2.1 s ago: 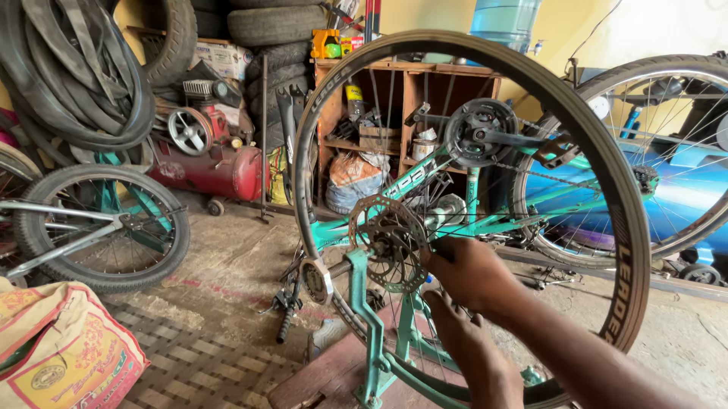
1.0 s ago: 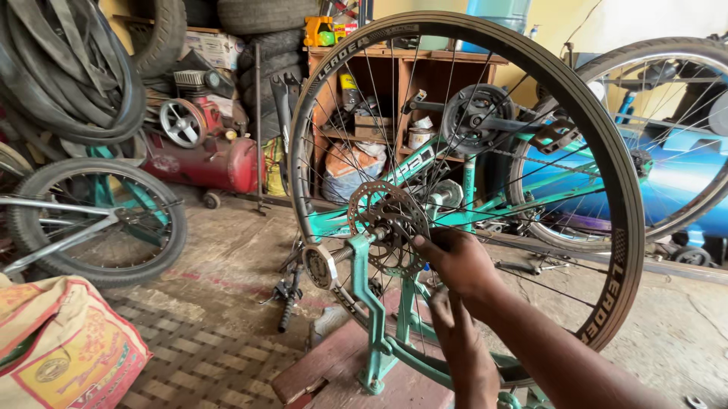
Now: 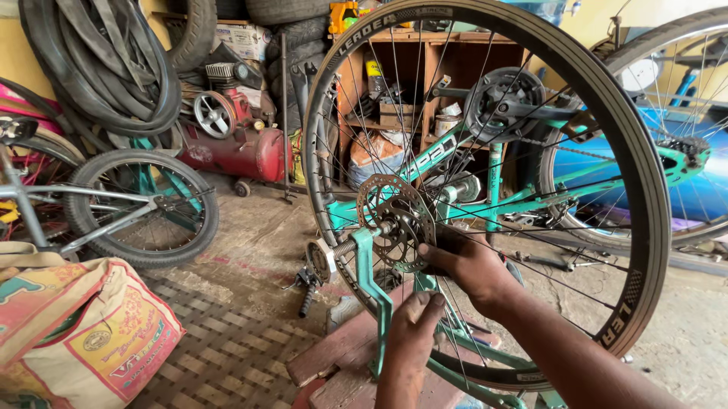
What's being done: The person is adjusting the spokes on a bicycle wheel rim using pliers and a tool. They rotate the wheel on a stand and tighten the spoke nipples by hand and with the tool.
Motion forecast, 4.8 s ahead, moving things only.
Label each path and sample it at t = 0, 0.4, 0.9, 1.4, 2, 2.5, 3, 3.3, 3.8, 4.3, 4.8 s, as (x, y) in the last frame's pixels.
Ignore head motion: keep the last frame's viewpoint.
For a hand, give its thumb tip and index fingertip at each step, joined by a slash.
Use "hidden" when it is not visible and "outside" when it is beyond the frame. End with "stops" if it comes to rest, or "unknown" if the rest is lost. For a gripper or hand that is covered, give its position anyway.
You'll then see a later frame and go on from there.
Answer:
black Leader bicycle wheel with disc rotor: (475, 195) (470, 191) (458, 190) (465, 192) (452, 189) (464, 198) (455, 200) (439, 210) (449, 196) stops
left hand: (442, 294)/(444, 301) (439, 305)/(448, 304) (459, 292)/(413, 283) (480, 316)/(459, 308) (529, 340)/(529, 348) (529, 352)/(534, 354) (534, 352)/(536, 354) (462, 344)/(469, 350) outside outside outside
right hand: (424, 247)/(423, 234) (424, 242)/(423, 237) (416, 239)/(414, 230) (420, 238)/(423, 224) (594, 248)/(619, 217) (614, 191)/(647, 147) (598, 182)/(634, 143) (491, 230)/(505, 190) outside outside outside

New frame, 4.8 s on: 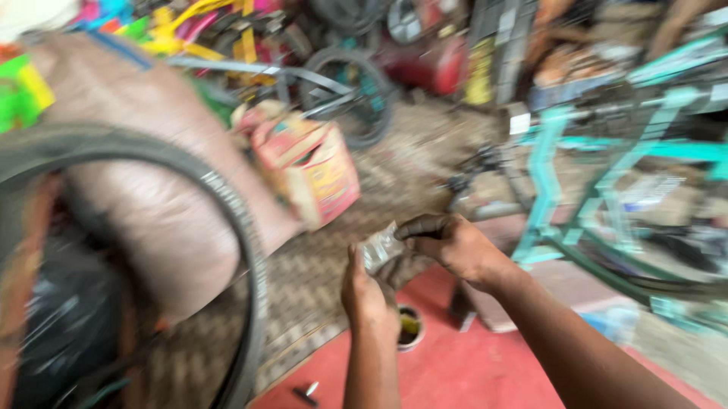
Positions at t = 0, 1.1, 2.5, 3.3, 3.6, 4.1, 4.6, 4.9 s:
black Leader bicycle wheel with disc rotor: (643, 114) (643, 114) (643, 114) (643, 114) (643, 114) (643, 114) (676, 126) (693, 114)
teal truing stand on wooden base: (574, 222) (574, 222) (574, 222) (574, 222) (574, 222) (558, 250) (559, 243) (587, 247)
small clear plastic bag of spoke nipples: (380, 247) (498, 240) (499, 230) (498, 273) (503, 295) (511, 296) stops
left hand: (352, 248)/(368, 245) (491, 228)/(481, 225) (500, 223)/(481, 214) (489, 286)/(491, 281) (496, 296)/(492, 291) (507, 306)/(498, 307) (520, 312)/(511, 311) (543, 307)/(537, 306)
right hand: (418, 247)/(405, 238) (509, 260)/(495, 245) (527, 236)/(511, 237) (560, 266)/(558, 273) (591, 319)/(595, 322) (616, 307)/(621, 310) (596, 295)/(598, 297) (690, 301)/(690, 301)

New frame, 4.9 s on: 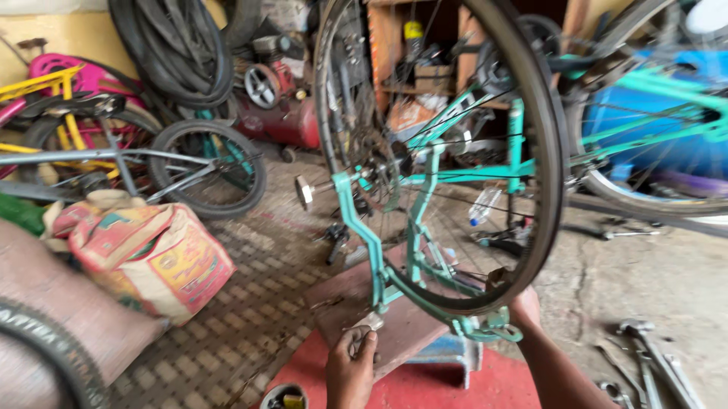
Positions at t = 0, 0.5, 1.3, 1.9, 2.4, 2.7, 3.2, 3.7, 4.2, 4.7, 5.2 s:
black Leader bicycle wheel with disc rotor: (435, 142) (455, 136) (444, 145) stops
teal truing stand on wooden base: (398, 267) (442, 279) stops
long thin wire spoke tool: hidden hidden (672, 201) (491, 236) (347, 344) (284, 352) (265, 337) (227, 373) (248, 345) (240, 358) (234, 359)
left hand: (373, 336)/(373, 335) (446, 274)/(451, 274) (669, 229)/(661, 233) (487, 249)/(490, 239) (491, 250)/(492, 244) (487, 255)/(490, 244) (444, 254)/(450, 239) (435, 254)/(433, 248) (429, 250)/(428, 243) (428, 251)/(427, 244) (428, 252)/(433, 248)
right hand: (491, 285)/(493, 285) outside (714, 190)/(701, 199) (547, 203)/(545, 241) (531, 235)/(521, 239) (534, 227)/(530, 253) (489, 231)/(485, 247) (468, 242)/(463, 237) (471, 226)/(471, 250) (465, 228)/(463, 240) (461, 231)/(458, 243)

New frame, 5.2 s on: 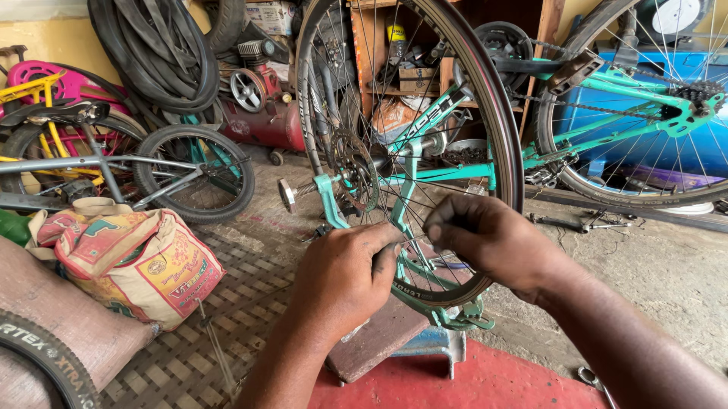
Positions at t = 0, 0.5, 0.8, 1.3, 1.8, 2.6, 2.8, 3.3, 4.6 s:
long thin wire spoke tool: (216, 347) (228, 335) (219, 347) (230, 337) (224, 351) (238, 354) stops
left hand: (393, 246)/(398, 242) (398, 249)/(400, 245) (394, 248)/(399, 243) (398, 246)/(400, 243) (399, 244)/(401, 237) (396, 234)/(398, 230) (396, 235)/(396, 229) (395, 235)/(397, 228) (401, 234)/(406, 227)
right hand: (424, 226)/(425, 237) (431, 230)/(437, 251) (433, 232)/(438, 252) (441, 218)/(437, 235) (442, 220)/(447, 245) (453, 206)/(441, 201) (450, 211)/(441, 204) (444, 213)/(436, 209) (454, 214)/(461, 221)

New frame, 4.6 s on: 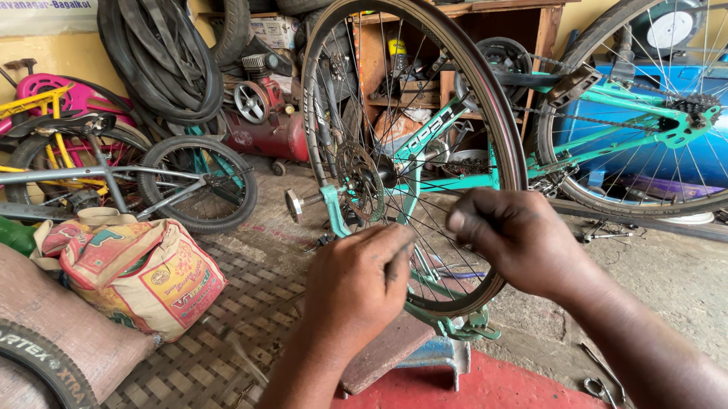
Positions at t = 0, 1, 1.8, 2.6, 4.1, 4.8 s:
long thin wire spoke tool: (248, 358) hidden (695, 304) (720, 175) (705, 133) (662, 146)
left hand: (407, 245)/(412, 237) (426, 224)/(426, 227) (411, 245)/(402, 243) (451, 247)/(447, 259) (451, 258)/(442, 258) (404, 247)/(400, 242)
right hand: (458, 224)/(464, 231) (484, 215)/(482, 213) (677, 199)/(658, 192) outside outside/(719, 152) outside/(717, 156)

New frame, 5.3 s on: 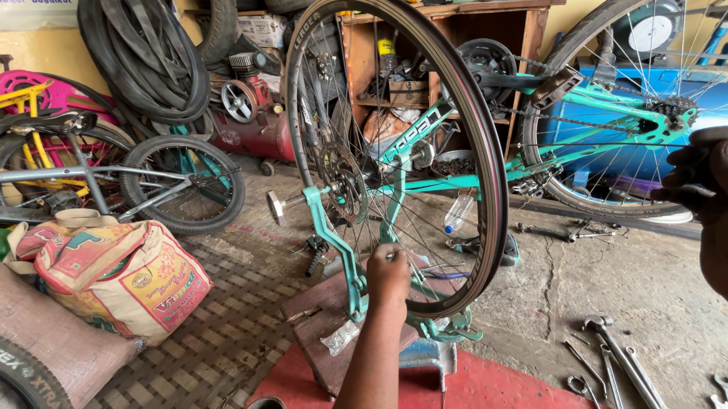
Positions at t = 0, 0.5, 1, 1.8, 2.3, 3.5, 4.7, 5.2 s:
black Leader bicycle wheel with disc rotor: (395, 159) (397, 159) (401, 156) (454, 159) (453, 161) (441, 161) (445, 154) (447, 157)
long thin wire spoke tool: (637, 131) (675, 139) outside (605, 178) outside outside (625, 140) (565, 149)
left hand: (400, 248)/(399, 247) (458, 237)/(454, 240) (451, 194)/(457, 204) (507, 213)/(510, 150) (500, 189)/(511, 133) (485, 167)/(503, 152) (486, 180)/(514, 152) (492, 181)/(515, 160)
right hand: (711, 156)/(688, 151) outside/(711, 156) outside (551, 174)/(530, 179) outside/(705, 105) outside/(704, 112) (622, 160)/(606, 146) (583, 181)/(570, 169)

